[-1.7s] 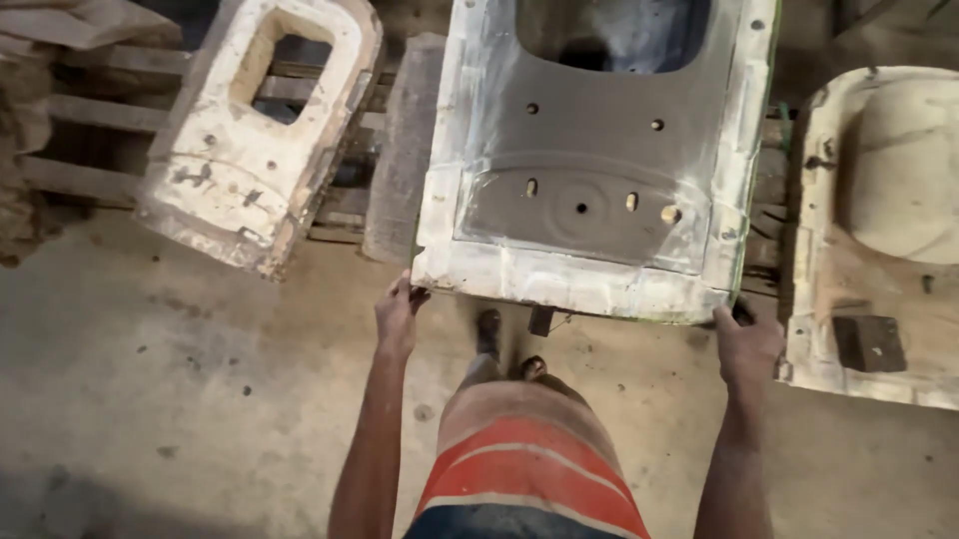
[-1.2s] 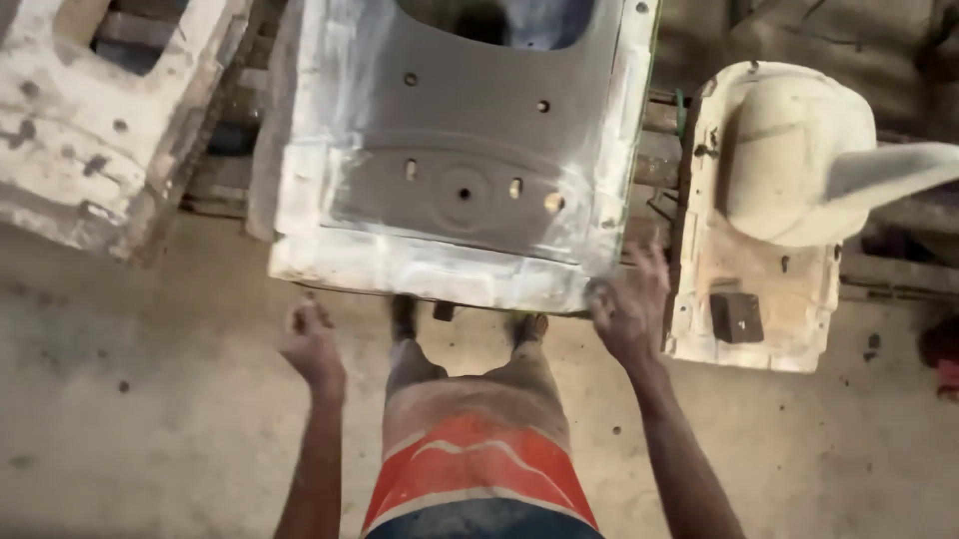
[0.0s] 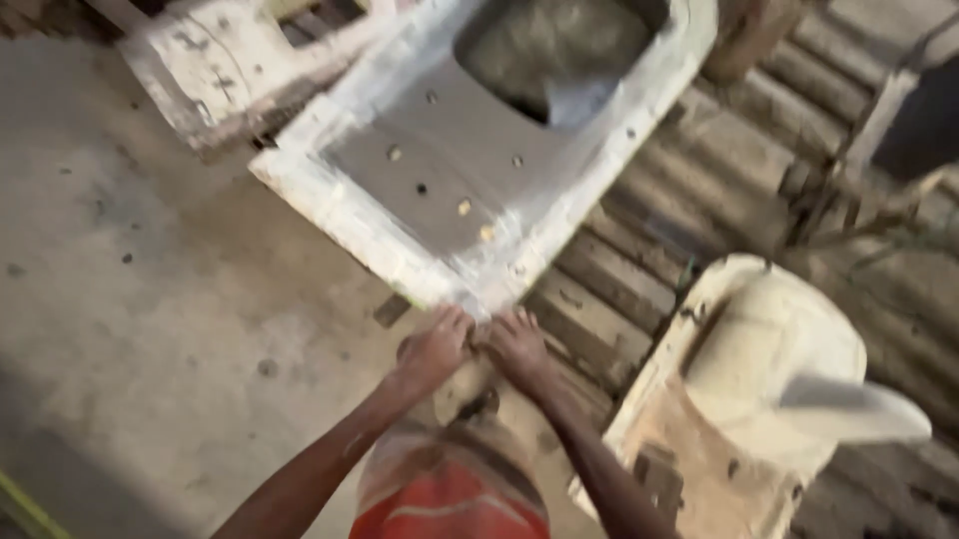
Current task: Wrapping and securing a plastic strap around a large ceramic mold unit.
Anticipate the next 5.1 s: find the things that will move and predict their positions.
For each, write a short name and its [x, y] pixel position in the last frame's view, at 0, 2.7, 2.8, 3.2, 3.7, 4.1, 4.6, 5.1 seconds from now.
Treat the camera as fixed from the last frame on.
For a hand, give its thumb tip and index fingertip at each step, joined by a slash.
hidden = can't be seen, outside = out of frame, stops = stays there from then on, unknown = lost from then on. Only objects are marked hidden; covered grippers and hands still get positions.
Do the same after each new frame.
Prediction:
green plastic strap: [412, 299] [160, 210] [207, 367] [270, 301] [175, 278] [136, 290] [136, 327] [140, 327]
left hand: [472, 339]/[468, 318] [85, 350]/[135, 320] [115, 349]/[175, 348] [200, 206]/[217, 199] [135, 241]/[160, 230] [104, 268]/[142, 266] [107, 321]/[131, 320] [117, 316]/[150, 319]

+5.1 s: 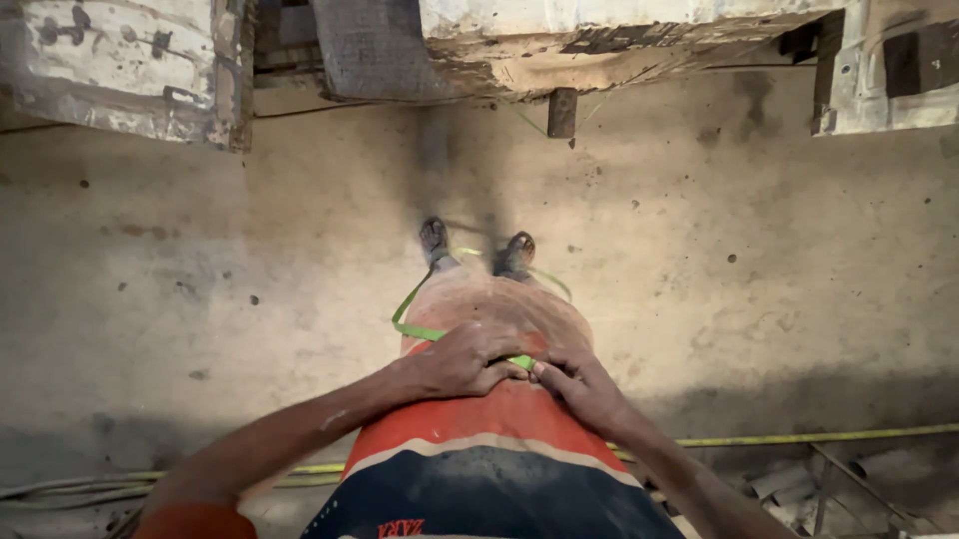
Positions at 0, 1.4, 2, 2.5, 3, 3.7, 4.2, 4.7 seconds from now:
green plastic strap: [520, 362] [581, 316] [623, 275] [540, 378] [543, 379] [533, 368] [546, 385] [545, 387]
left hand: [516, 369]/[534, 345] [558, 326]/[579, 310] [596, 310]/[617, 255] [530, 382]/[535, 369] [530, 384]/[538, 367] [532, 382]/[541, 359] [526, 381]/[551, 355] [543, 381]/[554, 369]
right hand: [538, 370]/[534, 382] [633, 265]/[639, 262] [666, 315]/[654, 336] [560, 385]/[554, 394] [571, 390]/[571, 408] [563, 378]/[555, 382] [582, 391]/[576, 377] [609, 359]/[604, 351]

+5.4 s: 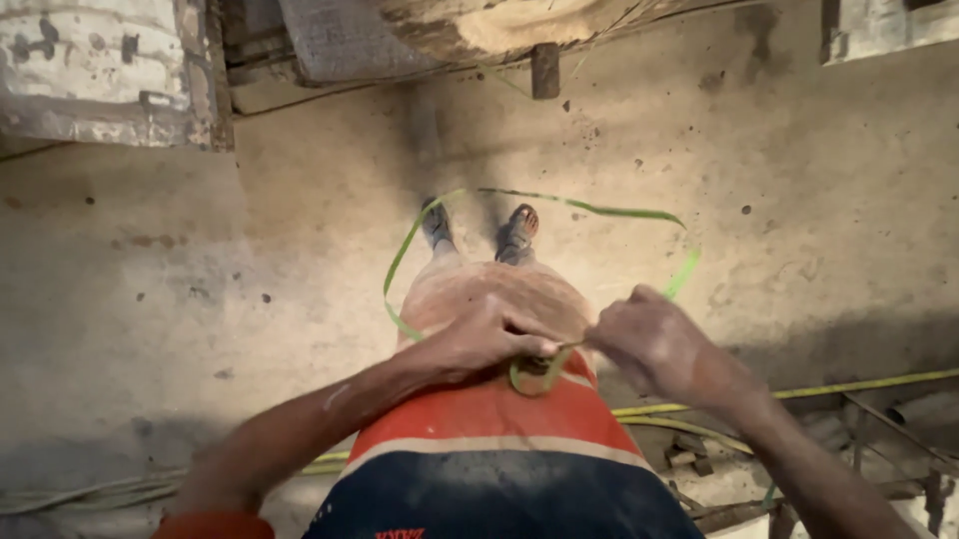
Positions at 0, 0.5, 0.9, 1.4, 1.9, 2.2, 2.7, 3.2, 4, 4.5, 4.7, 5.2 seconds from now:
green plastic strap: [554, 364] [576, 345] [580, 330] [561, 246] [571, 242] [581, 232] [551, 212] [593, 236] [611, 221] [599, 229] [599, 225] [592, 225]
left hand: [550, 352]/[560, 340] [561, 343]/[569, 335] [562, 336]/[573, 323] [544, 271]/[553, 256] [559, 234]/[565, 227] [574, 242]/[574, 233] [556, 227]/[556, 226] [573, 261]/[578, 247] [575, 287]/[587, 231] [579, 260]/[599, 234] [583, 262]/[600, 237] [577, 257]/[588, 246]
right hand: [601, 349]/[591, 339] [596, 341]/[588, 330] [622, 319]/[615, 310] [630, 261]/[641, 228] [539, 321]/[541, 311] [595, 282]/[595, 278] [553, 298]/[565, 299] [579, 259]/[587, 231] [653, 223]/[641, 230] [623, 225]/[614, 222] [633, 213]/[627, 225] [613, 215]/[609, 212]

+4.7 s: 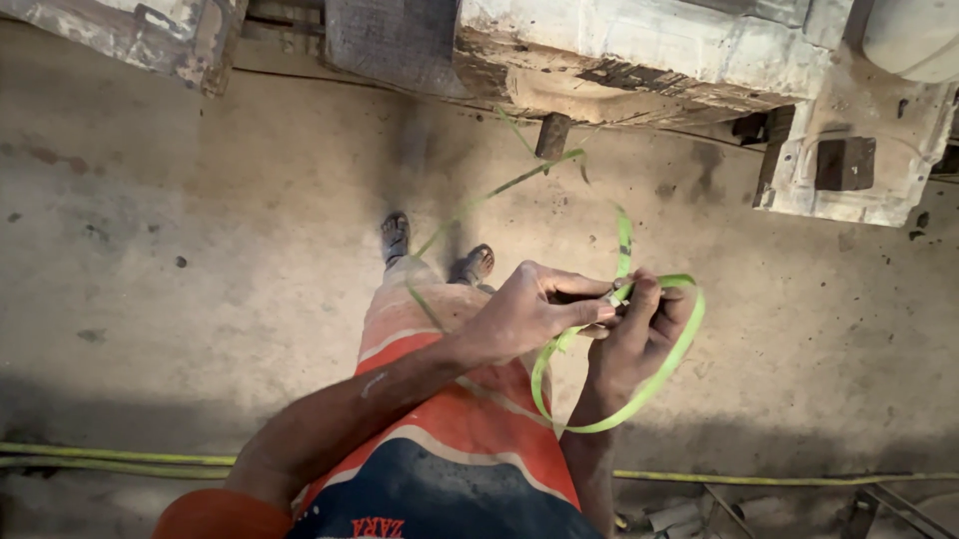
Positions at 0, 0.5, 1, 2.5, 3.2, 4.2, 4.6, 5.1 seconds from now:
green plastic strap: [622, 284] [612, 282] [592, 269] [613, 256] [609, 250] [599, 275] [599, 298] [634, 310]
left hand: [604, 311]/[617, 295] [597, 306]/[602, 299] [587, 287]/[586, 277] [594, 282]/[591, 275] [593, 281]/[593, 263] [573, 310]/[585, 287] [573, 312]/[581, 296] [589, 331]/[598, 313]
right hand: [653, 282]/[644, 291] [632, 279]/[628, 275] [560, 345]/[568, 323] [569, 323]/[575, 323] [584, 313]/[591, 314] [588, 308]/[596, 290] [659, 259]/[644, 250] [728, 288]/[710, 264]

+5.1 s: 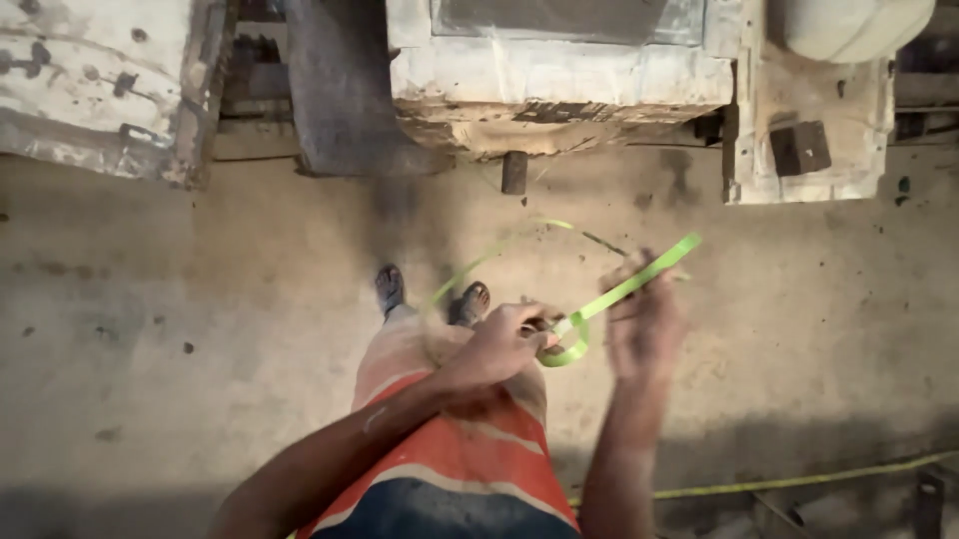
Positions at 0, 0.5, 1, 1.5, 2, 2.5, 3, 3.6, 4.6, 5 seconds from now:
green plastic strap: [592, 308] [606, 329] [592, 303] [590, 293] [597, 304] [544, 329] [527, 336] [603, 319] [662, 260] [667, 259]
left hand: [554, 338]/[561, 319] [565, 354]/[571, 356] [598, 322]/[592, 308] [585, 305]/[579, 305] [591, 321]/[578, 315] [441, 298]/[445, 297] [457, 304]/[461, 305] [539, 293]/[544, 293] [689, 252]/[651, 275] [701, 255]/[653, 277]
right hand: [671, 269]/[650, 251] [734, 259]/[719, 256] [651, 249]/[643, 243] [656, 243]/[644, 239] [673, 258]/[665, 256] [638, 318]/[645, 312] [580, 368]/[576, 366] [661, 342]/[667, 340] [640, 309]/[643, 309] [645, 315]/[653, 311]

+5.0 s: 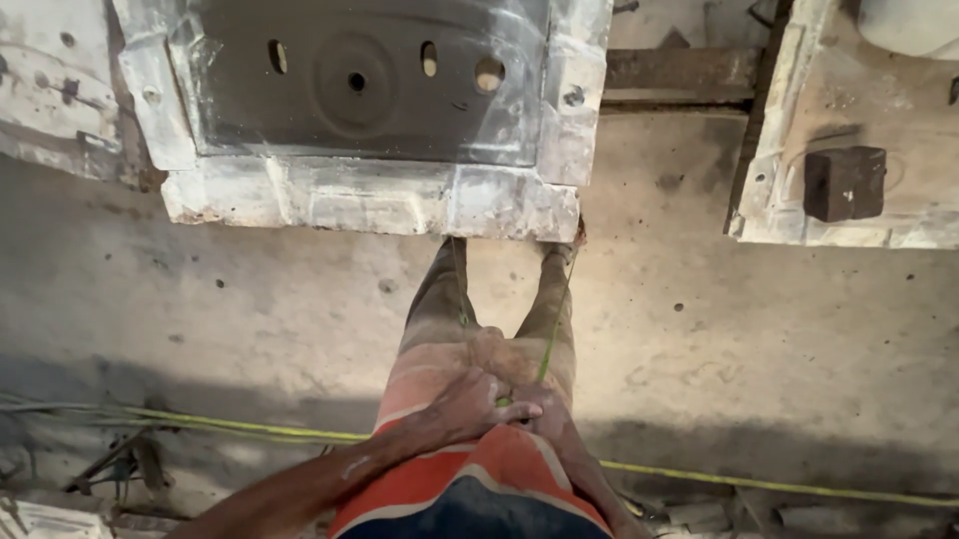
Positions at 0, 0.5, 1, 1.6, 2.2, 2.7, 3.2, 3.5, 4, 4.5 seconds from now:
green plastic strap: [542, 368] [528, 349] [536, 333] hidden hidden hidden outside outside [439, 253] outside
left hand: [534, 416]/[491, 410] [491, 333]/[486, 323] [360, 404]/[349, 390] outside outside outside outside outside [218, 196]/[222, 186] [139, 124]/[139, 120]
right hand: [511, 416]/[523, 412] [551, 378]/[551, 361] [793, 281]/[794, 248] outside outside outside outside [763, 77]/[777, 66] [695, 147]/[692, 127] [650, 112]/[644, 117]

